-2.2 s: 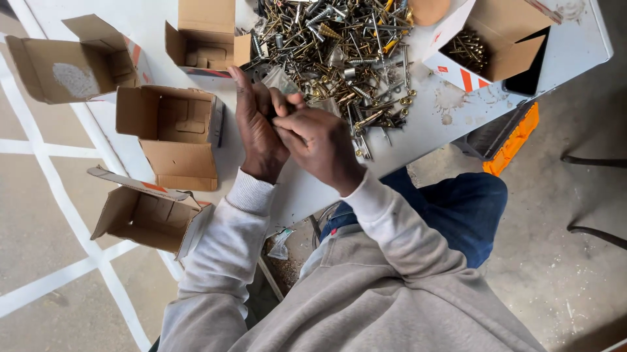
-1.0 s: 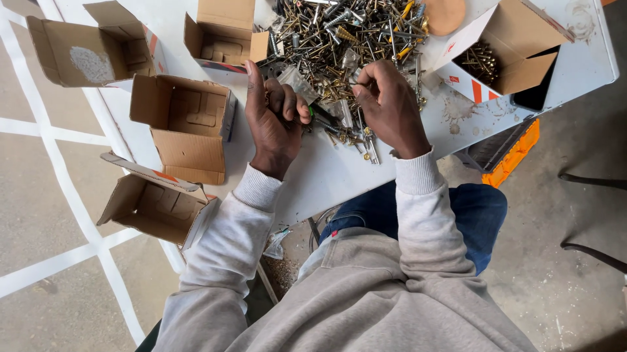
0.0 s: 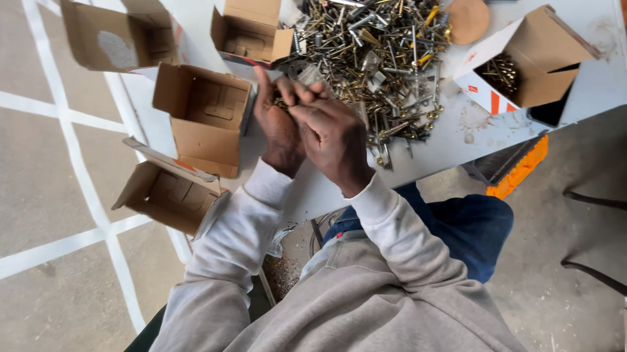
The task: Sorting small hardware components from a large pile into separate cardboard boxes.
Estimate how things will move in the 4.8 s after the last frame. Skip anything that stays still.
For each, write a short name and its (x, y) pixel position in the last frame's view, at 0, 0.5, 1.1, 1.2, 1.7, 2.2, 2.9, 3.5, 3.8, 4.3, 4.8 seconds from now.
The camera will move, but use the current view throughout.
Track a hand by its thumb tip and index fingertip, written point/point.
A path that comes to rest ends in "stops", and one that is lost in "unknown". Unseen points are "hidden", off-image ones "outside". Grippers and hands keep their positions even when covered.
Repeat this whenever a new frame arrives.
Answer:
bunch of brass screws: (283, 105) (296, 105) (299, 107) (298, 106) (301, 106) (301, 102) (301, 108) stops
left hand: (257, 67)/(288, 104) (265, 65)/(290, 110) (266, 63)/(294, 108) (265, 63)/(295, 107) (264, 63)/(293, 105) (282, 64)/(299, 103) (282, 62)/(291, 111) (281, 62)/(295, 105) (285, 64)/(293, 111) stops
right hand: (298, 112)/(290, 108) (364, 81)/(368, 86) (370, 88)/(368, 90) (361, 90)/(360, 89) (331, 108)/(325, 106) (308, 112)/(301, 114) (381, 68)/(400, 55) (347, 98)/(335, 93) (403, 69)/(399, 58) (383, 63)/(383, 63) (390, 67)/(391, 63)

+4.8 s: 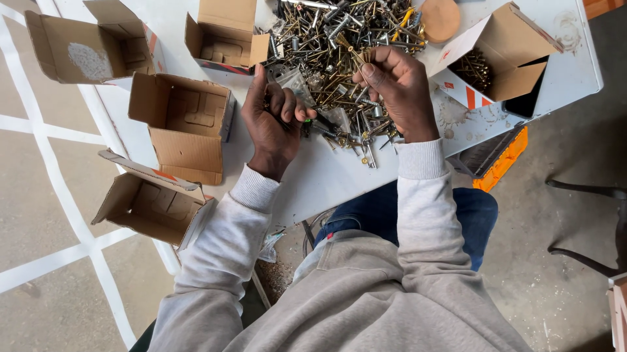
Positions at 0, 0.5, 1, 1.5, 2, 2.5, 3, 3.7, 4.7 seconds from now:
bunch of brass screws: (279, 110) (282, 112) (268, 108) (270, 112) (269, 108) (269, 104) (281, 112) (357, 180) (458, 218)
few gold screws: (361, 59) (348, 69) (299, 112) (291, 124) (338, 96) hidden hidden hidden hidden
left hand: (261, 69)/(271, 115) (266, 67)/(276, 109) (226, 76)/(291, 104) (230, 71)/(269, 115) (224, 70)/(272, 113) (238, 75)/(279, 100) (245, 66)/(268, 103) (302, 148)/(353, 164) (446, 223)/(494, 155)
right hand: (363, 68)/(364, 63) (349, 82)/(345, 81) (304, 114)/(303, 109) (296, 131)/(294, 124) (339, 106)/(331, 100) (288, 110)/(284, 103) (298, 126)/(293, 105) (408, 195)/(398, 188) (455, 215)/(470, 241)

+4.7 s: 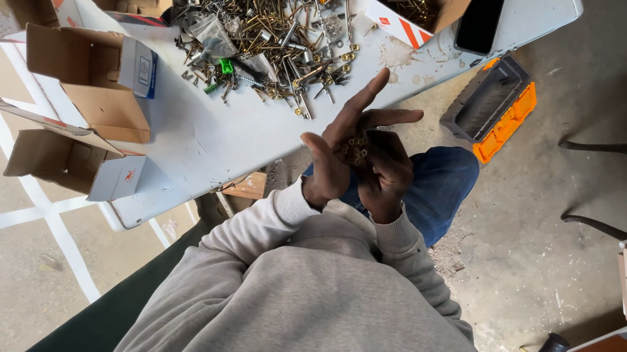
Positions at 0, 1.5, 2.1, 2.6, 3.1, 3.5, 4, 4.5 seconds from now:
left hand: (303, 143)/(384, 75) outside outside outside outside/(411, 0) outside/(440, 0) outside (427, 2)/(435, 9)
right hand: (366, 152)/(379, 178) (400, 162)/(390, 161) (405, 167)/(392, 171) (403, 169)/(393, 171) (398, 169)/(391, 174) stops

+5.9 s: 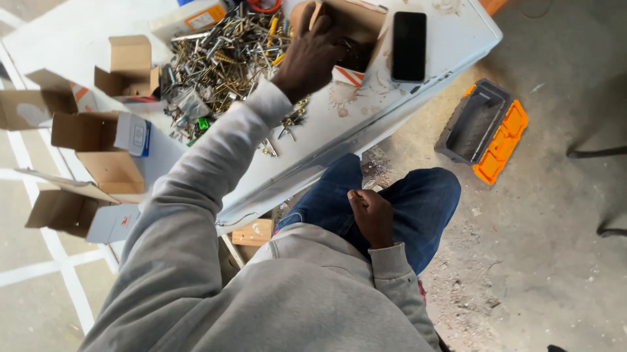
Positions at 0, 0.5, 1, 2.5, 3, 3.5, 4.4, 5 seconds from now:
small bunch of brass screws: hidden hidden hidden (146, 85) (155, 83) (156, 83) (176, 84) (182, 92)
left hand: (329, 61)/(348, 51) (278, 139)/(276, 141) (156, 97)/(169, 121) (152, 83)/(151, 85) (155, 84)/(159, 83) (158, 86)/(162, 87) (175, 90)/(177, 92) (186, 95)/(182, 87)
right hand: (351, 193)/(352, 196) (352, 169)/(353, 170) (243, 79)/(249, 83) (231, 72)/(232, 71) (233, 76)/(239, 80) (217, 73)/(221, 74) (190, 91)/(192, 90) (215, 75)/(220, 79)

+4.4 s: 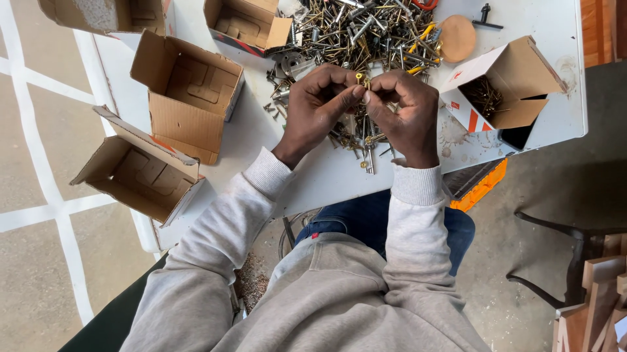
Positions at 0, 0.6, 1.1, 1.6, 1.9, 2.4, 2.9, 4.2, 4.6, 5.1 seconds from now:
small bunch of brass screws: (360, 78) (365, 91) (375, 100) (370, 102) (371, 103) (363, 86) (363, 93) (361, 85) (340, 62) (342, 61)
left hand: (362, 88)/(359, 88) (369, 98)/(368, 86) (376, 102)/(379, 96) (377, 105)/(376, 95) (376, 109)/(376, 101) (365, 97)/(363, 102) (366, 97)/(362, 99) (368, 95)/(367, 85) (348, 70)/(359, 70) (350, 65)/(356, 70)
right hand: (369, 92)/(373, 92) (399, 83)/(396, 87) (379, 105)/(378, 104) (375, 103)/(374, 106) (376, 103)/(377, 113) (400, 99)/(399, 101) (365, 105)/(368, 101) (363, 98)/(355, 102) (395, 77)/(397, 73) (496, 131)/(487, 130)

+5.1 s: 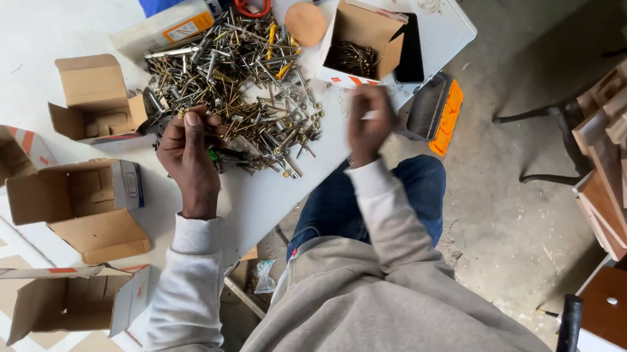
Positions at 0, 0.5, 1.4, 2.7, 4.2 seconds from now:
black smartphone: (409, 51) (409, 44) (411, 34) (381, 71) (381, 71)
small bunch of brass screws: (183, 114) (177, 119) (183, 116) (145, 121) (216, 124)
left hand: (189, 115)/(204, 112) (183, 121)/(198, 117) (190, 119)/(203, 125) (148, 120)/(166, 123) (220, 125)/(220, 115)
right hand: (357, 93)/(354, 94) (393, 53)/(419, 52) (388, 52)/(420, 40) (254, 88)/(266, 81) (226, 124)/(237, 127)

